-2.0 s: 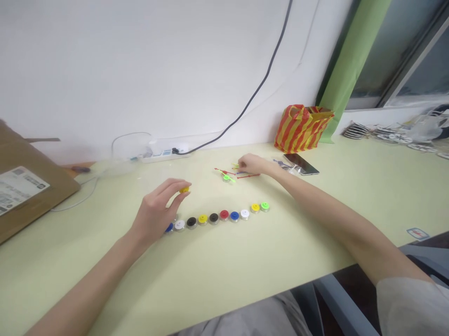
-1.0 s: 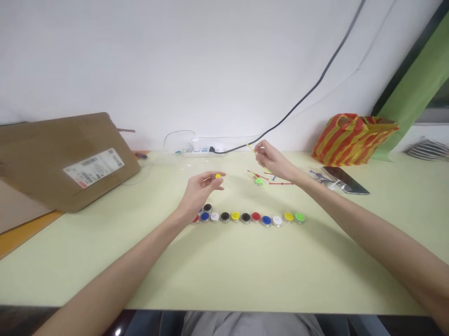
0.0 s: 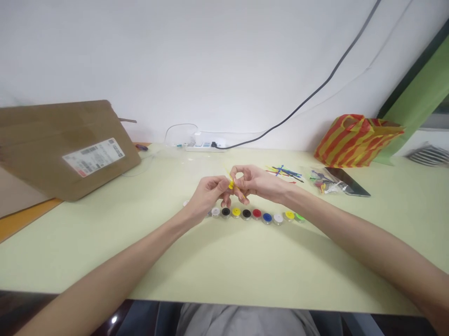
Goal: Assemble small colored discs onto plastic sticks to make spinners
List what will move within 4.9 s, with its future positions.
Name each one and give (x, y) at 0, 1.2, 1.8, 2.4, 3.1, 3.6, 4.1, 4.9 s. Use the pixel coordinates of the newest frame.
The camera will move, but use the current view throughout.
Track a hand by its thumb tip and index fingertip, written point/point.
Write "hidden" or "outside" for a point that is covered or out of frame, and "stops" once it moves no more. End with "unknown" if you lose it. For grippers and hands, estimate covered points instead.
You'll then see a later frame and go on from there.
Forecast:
yellow disc: (231, 185) (262, 172) (262, 176) (263, 179) (275, 175) stops
yellow plastic stick: (233, 179) (255, 170) (255, 173) (254, 177) (267, 181) stops
left hand: (233, 180)/(232, 195) (232, 179)/(232, 172) (230, 181)/(232, 173) (231, 182)/(232, 173) (233, 183)/(233, 175) stops
right hand: (231, 186)/(235, 184) (261, 169)/(260, 173) (258, 182)/(258, 183) (262, 180)/(261, 180) (266, 164)/(261, 166) (268, 174)/(264, 173) (268, 171)/(257, 165) (267, 170)/(258, 170)

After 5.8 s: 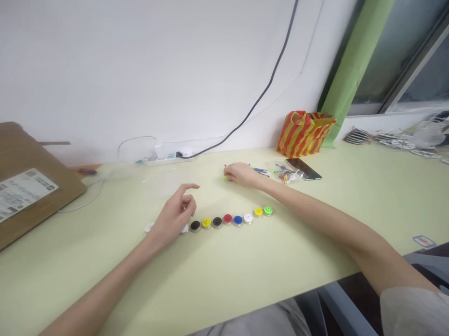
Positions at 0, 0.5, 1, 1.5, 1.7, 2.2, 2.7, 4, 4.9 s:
black disc: hidden hidden (176, 220) (177, 215) (182, 206) (191, 194) (197, 203) (192, 193) (189, 189)
black plastic stick: hidden hidden hidden hidden hidden hidden hidden (183, 175) (156, 190)
left hand: (197, 203)/(200, 187) (197, 202)/(200, 188) (186, 206)/(186, 207) (180, 213)/(176, 218) (185, 207)/(181, 208) (194, 198)/(200, 193) (205, 207)/(198, 207) (201, 196)/(196, 197) (197, 192)/(194, 199)
right hand: (230, 178)/(228, 179) (239, 163)/(232, 164) (251, 174)/(247, 172) (257, 176)/(255, 176) (257, 172)/(253, 172) (260, 174)/(256, 171) (261, 170)/(258, 169) (211, 172)/(211, 181) (204, 184)/(206, 194)

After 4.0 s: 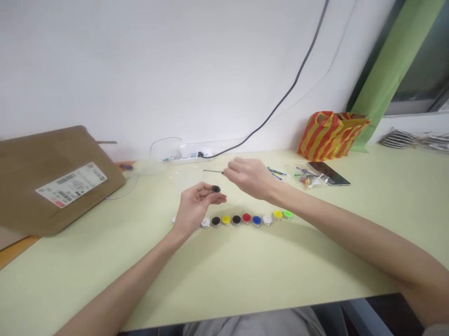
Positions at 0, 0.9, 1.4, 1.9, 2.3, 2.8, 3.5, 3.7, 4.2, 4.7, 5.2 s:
black disc: (215, 189) (212, 185) (212, 186) (212, 185) (226, 183) (246, 185) (250, 183) stops
black plastic stick: (213, 171) (205, 179) (202, 182) (205, 178) (218, 178) (241, 184) (246, 183) stops
blue disc: (188, 217) (188, 217) (188, 217) (188, 217) (188, 217) (188, 217) (188, 217) (188, 217) (188, 217) (189, 209) (190, 201)
left hand: (224, 192)/(219, 193) (221, 188)/(217, 194) (220, 189)/(217, 194) (221, 190)/(215, 193) (226, 195)/(225, 185) (218, 196)/(223, 183) (215, 198)/(224, 198) (206, 194)/(215, 196) (198, 184)/(207, 187) (194, 217)/(197, 214) (197, 205)/(195, 208)
right hand: (232, 171)/(232, 179) (226, 181)/(228, 191) (222, 183)/(226, 194) (216, 183)/(217, 190) (224, 179)/(227, 184) (250, 184)/(247, 187) (270, 179)/(265, 178) (278, 183)/(272, 184) (277, 183)/(268, 180) (275, 186)/(275, 184) (273, 170)/(267, 170)

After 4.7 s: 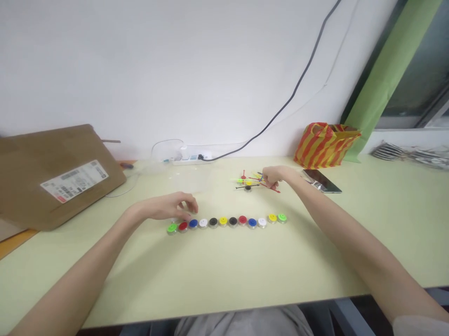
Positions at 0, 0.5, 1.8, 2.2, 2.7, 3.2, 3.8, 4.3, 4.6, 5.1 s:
blue disc: (189, 208) (190, 201) (187, 197) hidden hidden hidden (215, 188) (231, 193) (233, 200) (234, 198)
blue plastic stick: hidden hidden hidden (261, 175) (260, 175) (255, 156) (246, 155) (232, 184) (234, 196) (235, 198)
left hand: (193, 217)/(196, 214) (196, 205)/(194, 208) (189, 200)/(177, 200) (220, 201)/(213, 206) (217, 201)/(216, 204) (216, 201)/(215, 201) (217, 193)/(219, 185) (237, 196)/(232, 195) (235, 203)/(231, 203) (237, 204)/(238, 202)
right hand: (271, 191)/(271, 189) (270, 175)/(264, 175) (265, 177)/(261, 177) (264, 178)/(259, 177) (262, 176)/(260, 175) (260, 158)/(258, 159) (256, 158)/(254, 158) (238, 190)/(237, 192) (237, 200)/(236, 203) (236, 199)/(237, 201)

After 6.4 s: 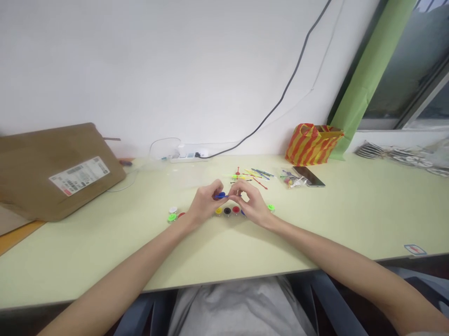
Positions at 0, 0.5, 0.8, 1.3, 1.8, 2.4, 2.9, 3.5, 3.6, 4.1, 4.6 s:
blue disc: (221, 195) (228, 195) (228, 195) (229, 192) (229, 192) (230, 191) (233, 194) (233, 196) (233, 196) (232, 194) (228, 194)
blue plastic stick: (222, 197) (224, 200) (224, 200) (224, 200) (225, 198) (229, 194) (233, 197) (235, 200) (236, 199) (236, 197) (224, 199)
left hand: (227, 197)/(217, 198) (230, 199)/(225, 200) (230, 199)/(227, 198) (228, 199)/(234, 185) (229, 197)/(234, 187) (231, 196)/(235, 186) (228, 199)/(239, 193) (227, 200)/(240, 195) (227, 201)/(240, 194) (227, 198)/(238, 193) (230, 197)/(234, 180)
right hand: (229, 195)/(231, 199) (231, 196)/(232, 200) (232, 196)/(233, 198) (230, 196)/(232, 192) (230, 193)/(232, 192) (233, 193)/(231, 188) (231, 200)/(227, 188) (231, 200)/(228, 192) (232, 200)/(229, 192) (231, 199)/(229, 189) (234, 195)/(228, 195)

